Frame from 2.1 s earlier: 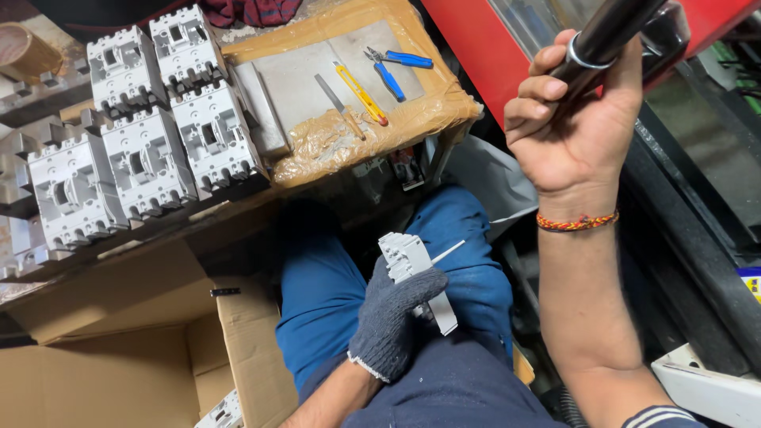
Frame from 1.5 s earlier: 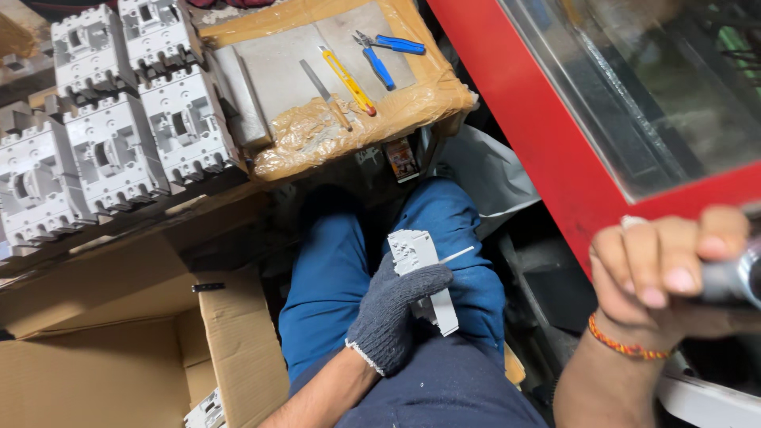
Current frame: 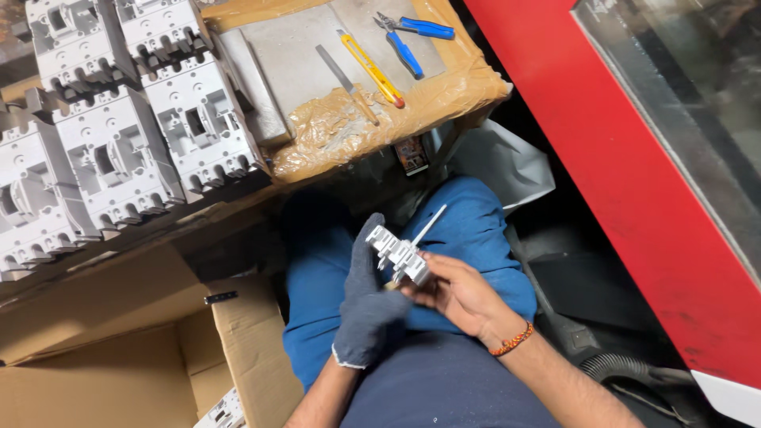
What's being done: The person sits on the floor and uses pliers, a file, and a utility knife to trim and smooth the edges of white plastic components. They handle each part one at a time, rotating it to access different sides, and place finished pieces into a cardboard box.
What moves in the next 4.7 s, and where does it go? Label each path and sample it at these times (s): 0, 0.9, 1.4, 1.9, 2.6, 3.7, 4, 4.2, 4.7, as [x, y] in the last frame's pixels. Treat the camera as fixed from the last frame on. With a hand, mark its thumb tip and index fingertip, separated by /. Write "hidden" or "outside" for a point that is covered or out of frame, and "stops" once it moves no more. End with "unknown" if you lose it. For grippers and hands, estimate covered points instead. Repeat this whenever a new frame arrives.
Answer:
white plastic molded cover plate: [398, 256] [388, 254] [391, 258] [393, 254] [378, 263] [330, 115] stops
blue-handled cutting pliers: [407, 36] [407, 36] [407, 36] [393, 40] [455, 183] [372, 233] stops
flat metal file with wooden handle: [346, 83] [346, 83] [334, 45] [369, 87] stops
thin white plastic sprue: [429, 225] hidden hidden hidden hidden [356, 134] stops
left hand: [418, 277]/[377, 218] [360, 241]/[371, 228] [364, 243]/[374, 227] [365, 240]/[376, 226] [361, 260]/[364, 239] [369, 35]/[329, 66] [335, 46]/[367, 16] [335, 45]/[371, 8] [380, 37]/[344, 56]
right hand: [429, 257]/[406, 257] [413, 147]/[412, 122] [363, 74]/[347, 53] [386, 52]/[396, 8] [453, 174]/[446, 169] [367, 249]/[367, 237] stops

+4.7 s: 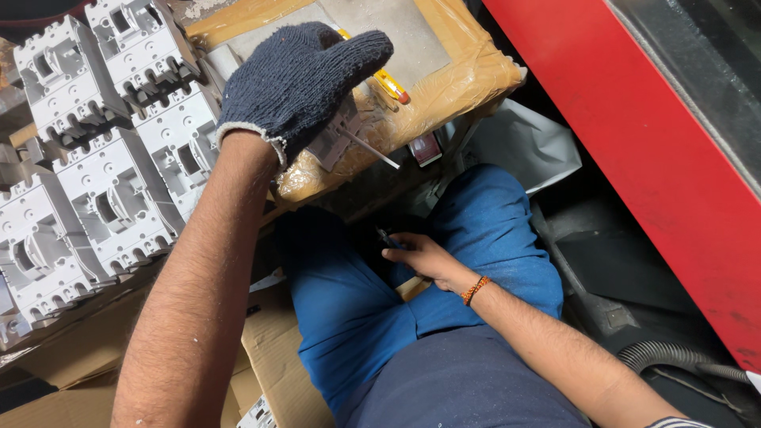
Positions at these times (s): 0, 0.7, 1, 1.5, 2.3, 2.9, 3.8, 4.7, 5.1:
blue-handled cutting pliers: [390, 240] [388, 240] [388, 240] [389, 238] [389, 238] [393, 240] [378, 169] [395, 234] [393, 242]
left hand: [382, 47]/[345, 67] [378, 48]/[340, 62] [376, 49]/[341, 63] [377, 48]/[339, 61] [376, 47]/[339, 65] [379, 49]/[343, 70] [377, 57]/[357, 70] [377, 61]/[338, 76] [354, 77]/outside
right hand: [384, 254]/[385, 243] [383, 251]/[385, 251] [382, 250]/[384, 252] [383, 248]/[384, 244] [384, 248]/[385, 245] [379, 249]/[381, 236] [382, 191]/[373, 130] [381, 255]/[384, 221] [375, 259]/[380, 240]

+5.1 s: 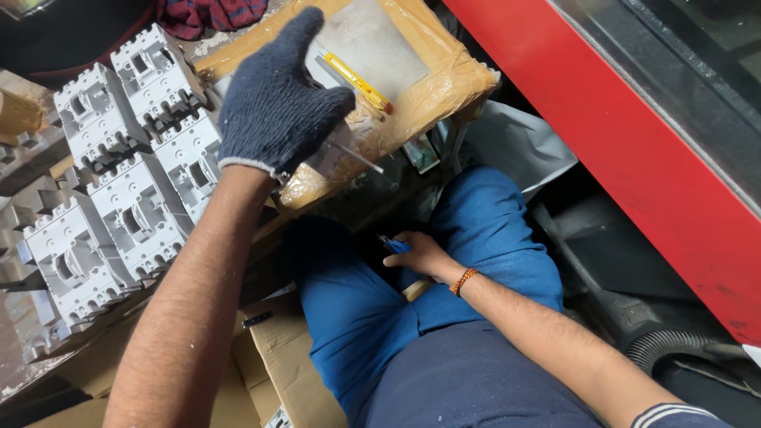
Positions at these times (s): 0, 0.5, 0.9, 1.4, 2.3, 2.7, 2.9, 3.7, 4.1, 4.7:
white plastic molded cover plate: [329, 145] [325, 117] [325, 99] [332, 132] [337, 139] [337, 141] [336, 141] [338, 141] [343, 139] [337, 137]
blue-handled cutting pliers: [395, 245] [392, 248] [396, 245] [394, 247] [391, 254] [391, 252] [395, 244] [379, 174] [370, 162] [474, 193]
thin white plastic sprue: [358, 157] [353, 162] [362, 140] [366, 152] [368, 159] [370, 160] [370, 160] [370, 158] [421, 157] [473, 157]
left hand: [342, 93]/[308, 12] [328, 136]/[297, 114] [335, 93]/[309, 27] [356, 99]/[328, 86] [366, 73]/[331, 79] [368, 78]/[335, 86] [369, 77]/[338, 87] [377, 76]/[345, 90] [377, 81]/[347, 96] [370, 80]/[341, 88]
right hand: [378, 262]/[383, 244] [376, 265]/[383, 241] [373, 257]/[383, 249] [372, 256]/[383, 246] [369, 264]/[383, 260] [372, 261]/[386, 259] [380, 257]/[388, 234] [370, 191]/[370, 140] [368, 191]/[368, 138] [469, 177]/[459, 171]

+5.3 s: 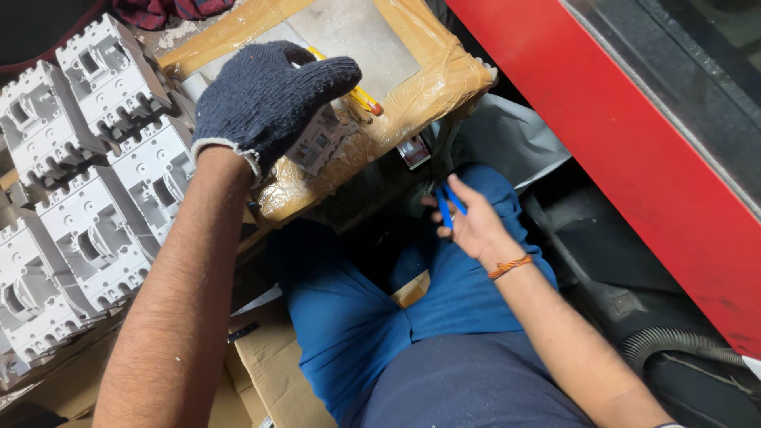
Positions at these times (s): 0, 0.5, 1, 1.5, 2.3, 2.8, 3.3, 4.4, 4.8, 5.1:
white plastic molded cover plate: [320, 138] [319, 147] [317, 150] [320, 150] [342, 289] [351, 287] [363, 283] [357, 291] [303, 189] [326, 152]
blue-handled cutting pliers: [446, 200] [443, 174] [435, 174] [449, 177] [474, 182] [430, 77] [348, 37] [368, 40] stops
flat metal file with wooden handle: [356, 109] [356, 109] [356, 109] [356, 109] [356, 109] [356, 109] [356, 109] [362, 202] [377, 258] [383, 267]
left hand: [350, 73]/[316, 79] [346, 110]/[311, 103] [340, 100]/[313, 100] [356, 104]/[328, 104] [314, 282]/[318, 261] [344, 313]/[318, 273] [355, 313]/[331, 272] [315, 283]/[333, 265] [337, 195]/[310, 156] [366, 118]/[327, 104]
right hand: [457, 172]/[442, 184] [445, 189]/[453, 169] [432, 194]/[439, 159] [433, 192]/[438, 160] [454, 196]/[467, 164] [407, 102]/[418, 50] [337, 54]/[343, 38] [412, 185]/[412, 196] [382, 245]/[393, 262] [379, 250]/[395, 267]

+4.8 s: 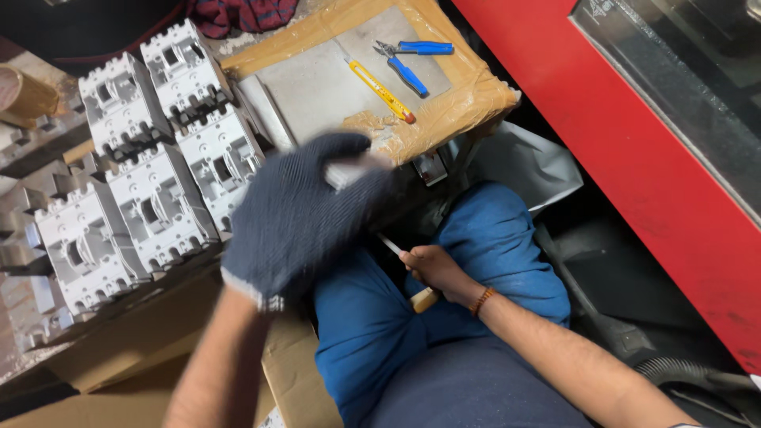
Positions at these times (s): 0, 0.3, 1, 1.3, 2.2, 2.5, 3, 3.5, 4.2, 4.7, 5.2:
white plastic molded cover plate: [351, 174] [366, 149] [363, 147] [363, 148] [367, 150] [368, 150] [364, 148] [362, 148] [377, 119] [365, 150] [344, 145]
flat metal file with wooden handle: [402, 253] [405, 260] [406, 241] [404, 205] [381, 169] [388, 188] [396, 202] [401, 247] stops
left hand: [383, 178]/[357, 147] [408, 120]/[371, 107] [414, 94]/[378, 114] [414, 95]/[390, 116] [414, 106]/[373, 137] [413, 107]/[373, 126] [406, 108]/[371, 117] [408, 110]/[370, 120] [383, 118]/[355, 50] [393, 141]/[385, 91] [366, 129]/[325, 111]
right hand: [400, 252]/[409, 269] [397, 256]/[412, 273] [408, 245]/[419, 265] [410, 211]/[423, 232] [380, 170]/[384, 192] [396, 197]/[407, 222] [402, 211]/[414, 230] [397, 246]/[407, 260] [392, 243]/[403, 257] [392, 246]/[400, 254] [388, 245]/[402, 261]

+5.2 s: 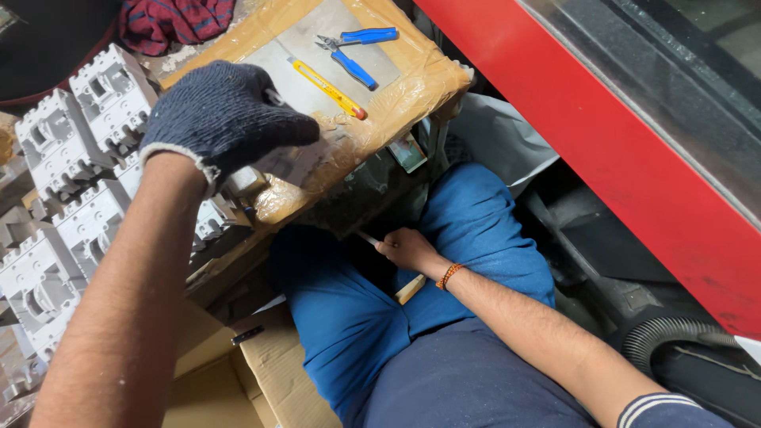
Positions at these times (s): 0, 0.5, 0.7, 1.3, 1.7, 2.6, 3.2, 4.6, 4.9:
white plastic molded cover plate: [291, 152] [307, 155] [309, 154] [309, 154] [312, 157] [311, 155] [309, 154] stops
flat metal file with wooden handle: [376, 243] [376, 244] [376, 244] [361, 192] [341, 184] [329, 179] [332, 183] [350, 196] [383, 235]
left hand: [309, 133]/[267, 119] [336, 115]/[309, 121] [341, 106]/[313, 116] [349, 101]/[318, 119] [350, 103]/[325, 120] [342, 109]/[315, 125] [338, 107]/[317, 128] [335, 102]/[311, 120] [336, 100]/[312, 116]
right hand: [366, 241]/[383, 255] [366, 242]/[381, 256] [366, 245]/[383, 257] [373, 203]/[388, 224] [354, 197]/[371, 214] [340, 186]/[353, 204] [344, 195]/[363, 217] [363, 207]/[383, 226] [390, 241]/[403, 260]

